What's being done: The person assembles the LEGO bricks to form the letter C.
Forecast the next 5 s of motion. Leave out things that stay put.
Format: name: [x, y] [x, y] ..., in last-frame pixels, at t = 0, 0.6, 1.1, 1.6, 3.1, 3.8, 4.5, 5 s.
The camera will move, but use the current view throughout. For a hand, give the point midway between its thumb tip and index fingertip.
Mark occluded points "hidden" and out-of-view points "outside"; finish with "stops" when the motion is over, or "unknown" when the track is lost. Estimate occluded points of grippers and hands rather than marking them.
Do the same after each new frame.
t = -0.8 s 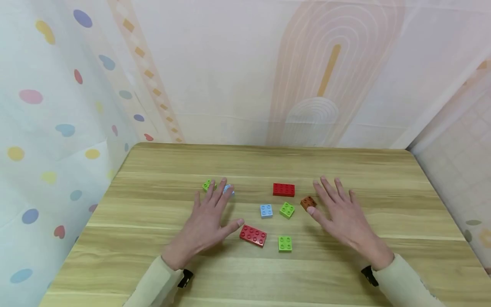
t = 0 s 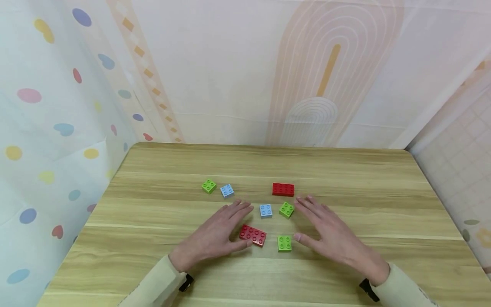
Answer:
red 2x4 LEGO brick: [253, 235] [253, 235] [254, 236] [259, 239] [264, 240] [264, 240] [268, 240] [275, 240]
left hand: [241, 223] [239, 229] [239, 234] [244, 236] [249, 240] [250, 240] [251, 238] [229, 209]
right hand: [282, 216] [271, 236] [269, 243] [276, 234] [263, 238] [262, 239] [264, 239] [271, 239]

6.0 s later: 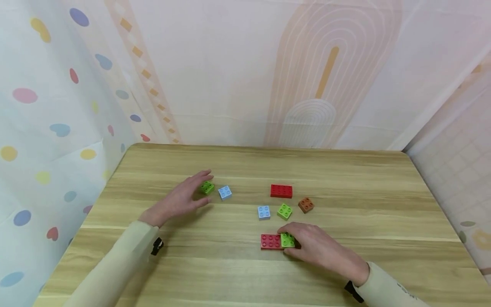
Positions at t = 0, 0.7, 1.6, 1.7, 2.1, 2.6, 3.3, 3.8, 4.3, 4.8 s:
lime green 2x2 LEGO brick: [207, 188] [206, 191] [213, 196] [214, 197] [221, 202] [233, 213] [248, 226] [255, 231] [260, 235] [262, 238]
left hand: [202, 188] [196, 191] [203, 196] [204, 197] [211, 202] [224, 214] [240, 225] [247, 231] [252, 235] [253, 238]

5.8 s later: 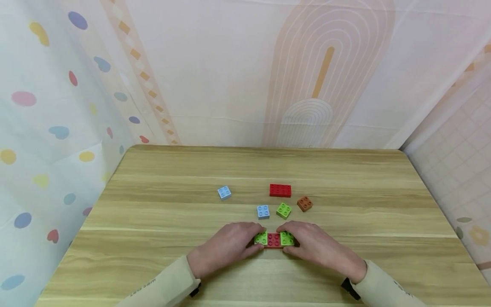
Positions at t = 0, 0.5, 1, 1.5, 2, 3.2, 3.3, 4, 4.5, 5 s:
brown 2x2 LEGO brick: [305, 204] [305, 204] [305, 204] [305, 204] [305, 204] [306, 206] [306, 205] [305, 208] [299, 212] [293, 216]
right hand: [269, 239] [267, 239] [280, 220] [289, 207] [291, 200] [296, 203] [296, 203] [295, 207] [289, 210] [283, 215]

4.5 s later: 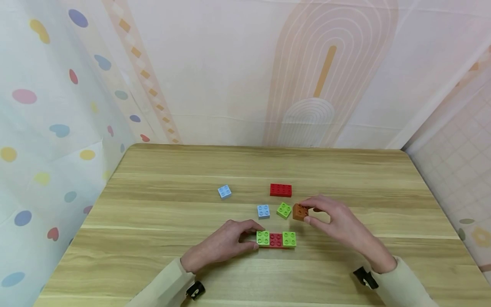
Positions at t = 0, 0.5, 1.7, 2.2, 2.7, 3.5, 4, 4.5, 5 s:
brown 2x2 LEGO brick: [300, 212] [294, 216] [275, 226] [269, 230] [266, 233] [263, 236] stops
right hand: [289, 210] [283, 215] [264, 224] [257, 229] [254, 233] [252, 236] [252, 239] [252, 238] [255, 236]

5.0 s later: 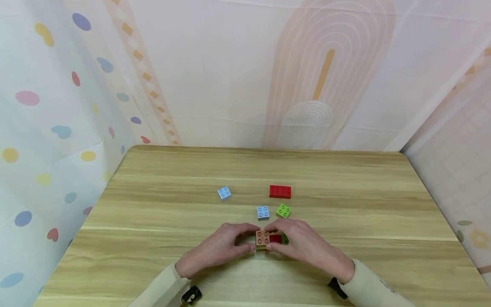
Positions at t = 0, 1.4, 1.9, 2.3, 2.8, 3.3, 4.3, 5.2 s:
light blue 2x2 LEGO brick: [224, 193] [224, 193] [224, 193] [224, 193] [224, 194] [230, 194] [244, 206] [255, 226]
left hand: [247, 236] [217, 191] [215, 189] [216, 191] [214, 194] [220, 194] [234, 207] [243, 224]

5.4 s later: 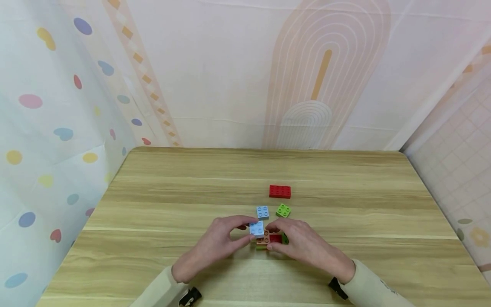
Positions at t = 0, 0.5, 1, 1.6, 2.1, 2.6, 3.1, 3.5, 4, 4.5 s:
left hand: [245, 228] [250, 234] stops
right hand: [255, 237] [255, 237] [256, 237] [255, 237] [256, 237] [257, 237] [257, 238] [261, 233] [269, 221] [272, 209]

